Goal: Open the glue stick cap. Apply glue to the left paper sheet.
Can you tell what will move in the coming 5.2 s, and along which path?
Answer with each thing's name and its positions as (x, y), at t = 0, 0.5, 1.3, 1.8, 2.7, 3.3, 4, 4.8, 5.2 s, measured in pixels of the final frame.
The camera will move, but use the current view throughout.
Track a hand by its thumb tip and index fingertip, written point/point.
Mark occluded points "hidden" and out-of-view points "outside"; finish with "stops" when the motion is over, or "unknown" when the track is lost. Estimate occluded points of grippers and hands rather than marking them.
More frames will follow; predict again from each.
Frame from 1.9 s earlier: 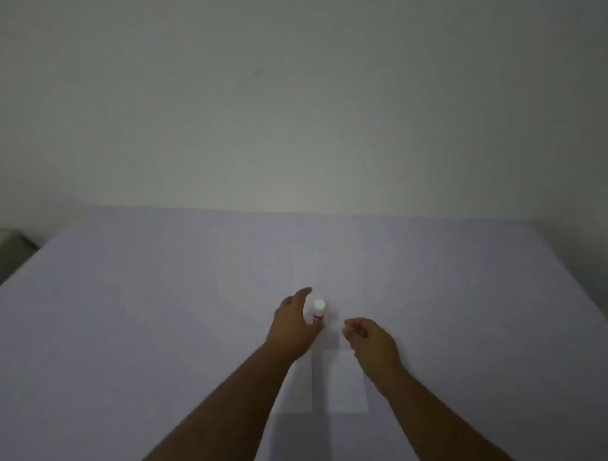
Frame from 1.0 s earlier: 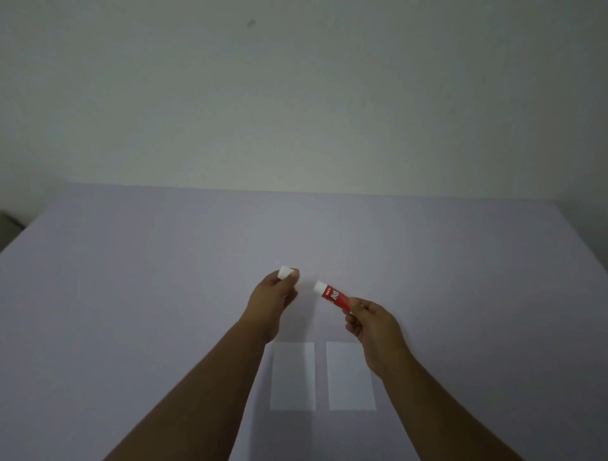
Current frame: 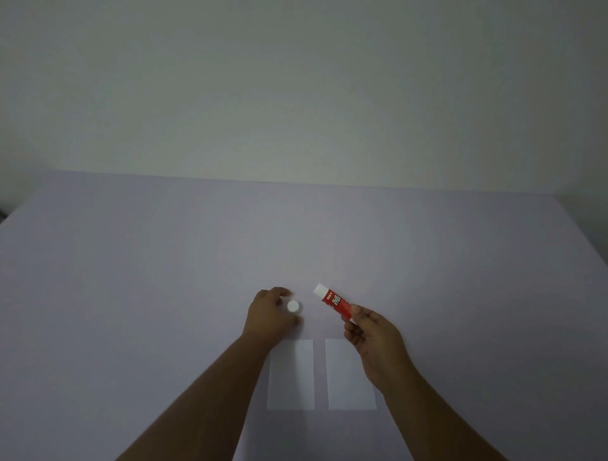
red glue stick: (335, 301) (324, 314) (324, 324) (330, 327) (325, 326) (347, 324) (304, 371) (311, 338) (317, 347)
left hand: (301, 312)/(290, 292) (314, 303)/(315, 302) (317, 313)/(319, 313) (322, 313)/(323, 312) (317, 312)/(318, 312) (305, 356)/(293, 321) (297, 397)/(289, 336) stops
right hand: (351, 308)/(347, 307) (339, 326)/(332, 319) (344, 336)/(330, 340) (352, 337)/(325, 360) (347, 341)/(327, 347) (359, 332)/(358, 331) (301, 370)/(299, 367) (307, 336)/(311, 336) (313, 349)/(316, 347)

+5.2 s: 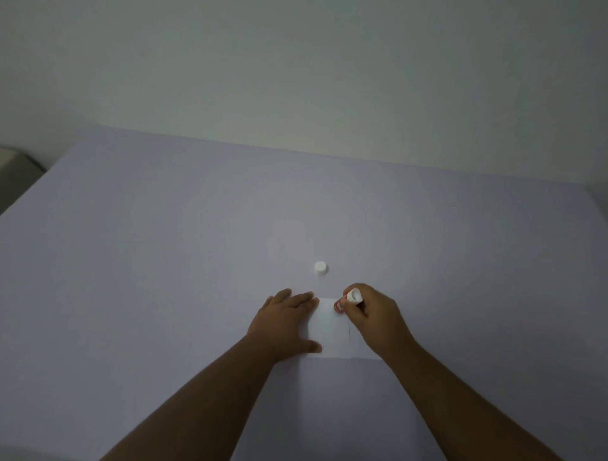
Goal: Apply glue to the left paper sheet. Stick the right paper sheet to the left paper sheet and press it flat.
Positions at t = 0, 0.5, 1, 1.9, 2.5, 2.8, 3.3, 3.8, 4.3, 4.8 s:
red glue stick: (346, 301) (352, 308) (354, 316) (350, 304) (392, 270) (376, 255) (357, 263) stops
white paper sheet: (329, 328) (329, 328) (329, 328) (329, 328) (329, 328) (329, 328) (329, 328) (329, 328) (318, 324) (326, 311)
left hand: (321, 346)/(315, 293) (320, 346)/(314, 294) (321, 346)/(315, 294) (320, 346)/(314, 294) (317, 346)/(313, 293) (316, 345)/(314, 293) (317, 345)/(314, 292) (315, 343)/(312, 292) (308, 339)/(305, 293) (300, 308)/(303, 309)
right hand: (343, 302)/(345, 301) (349, 309)/(350, 308) (351, 314)/(352, 313) (346, 303)/(349, 303) (399, 273)/(393, 272) (369, 264)/(369, 255) (351, 271)/(358, 263) (372, 288)/(375, 273) (343, 311)/(345, 329) (352, 304)/(346, 313)

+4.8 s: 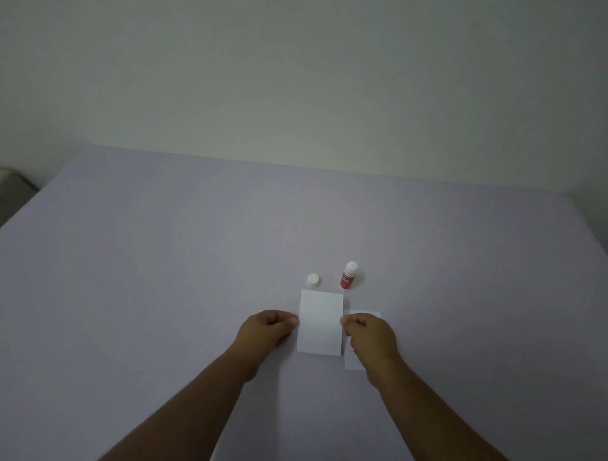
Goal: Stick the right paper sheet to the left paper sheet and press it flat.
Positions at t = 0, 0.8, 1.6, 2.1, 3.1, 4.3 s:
white paper sheet: (320, 323) (335, 315) (362, 343) (368, 340) (367, 339) (339, 342)
left hand: (295, 321)/(297, 322) (328, 315)/(333, 316) (335, 329)/(336, 337) (341, 327)/(340, 343) (342, 326)/(338, 335) (319, 327)/(319, 312)
right hand: (345, 315)/(340, 325) (342, 315)/(334, 312) (384, 338)/(382, 344) (389, 336)/(394, 348) (387, 337)/(396, 348) (360, 338)/(367, 351)

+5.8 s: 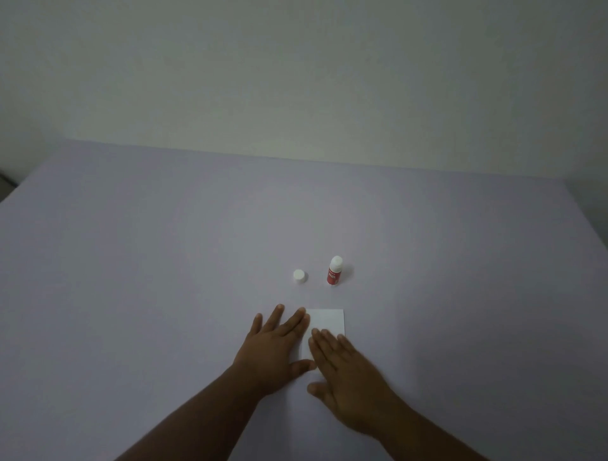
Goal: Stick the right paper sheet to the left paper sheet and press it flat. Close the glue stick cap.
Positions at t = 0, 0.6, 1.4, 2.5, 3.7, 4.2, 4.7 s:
left hand: (315, 359)/(306, 310) (314, 358)/(306, 310) (314, 358)/(307, 309) (315, 359)/(307, 309) (329, 303)/(315, 277) (345, 260)/(346, 265) (327, 258)/(327, 268)
right hand: (308, 379)/(313, 348) (324, 339)/(331, 300) (329, 348)/(334, 308) (321, 340)/(322, 302) (344, 337)/(343, 317) (358, 281)/(350, 289) (340, 287)/(340, 284)

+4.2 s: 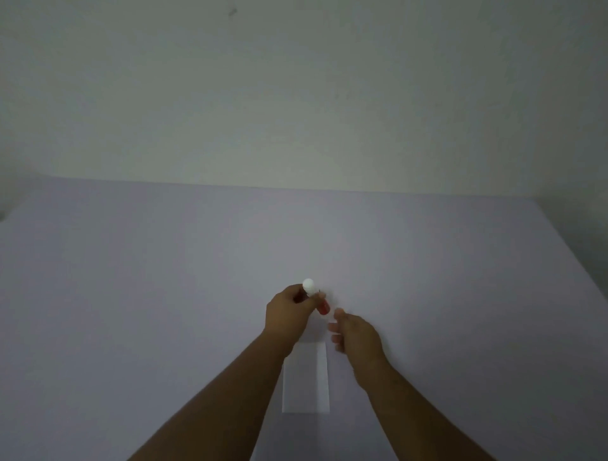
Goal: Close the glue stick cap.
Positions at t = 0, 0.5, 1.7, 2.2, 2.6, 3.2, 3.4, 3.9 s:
red glue stick: (316, 298) (305, 308) (301, 326) (305, 326) (308, 321) (312, 322) (310, 321) (323, 306)
left hand: (323, 292)/(323, 297) (298, 295)/(302, 303) (295, 306)/(293, 317) (300, 305)/(297, 318) (304, 304)/(301, 314) (309, 305)/(304, 315) (307, 294)/(298, 316) (270, 272)/(276, 287)
right hand: (338, 311)/(330, 320) (315, 323)/(316, 319) (322, 336)/(311, 338) (319, 343)/(316, 336) (317, 340)/(319, 333) (328, 334)/(321, 330) (315, 342)/(322, 332) (325, 326)/(331, 321)

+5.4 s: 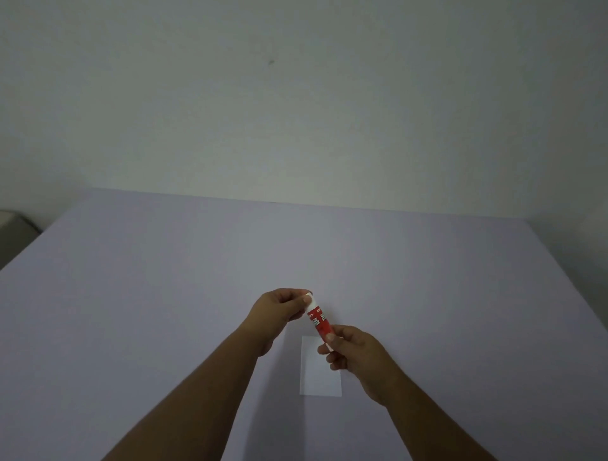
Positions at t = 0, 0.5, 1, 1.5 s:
red glue stick: (321, 324) (338, 306) (328, 311) (326, 311)
white glue stick cap: (310, 301) (347, 292) (330, 303) (328, 303)
left hand: (307, 294)/(312, 292) (296, 311)/(293, 300) (300, 317)/(293, 303) (299, 318)/(293, 303)
right hand: (326, 331)/(321, 328) (327, 316)/(334, 309) (321, 317)/(327, 312) (319, 320)/(327, 310)

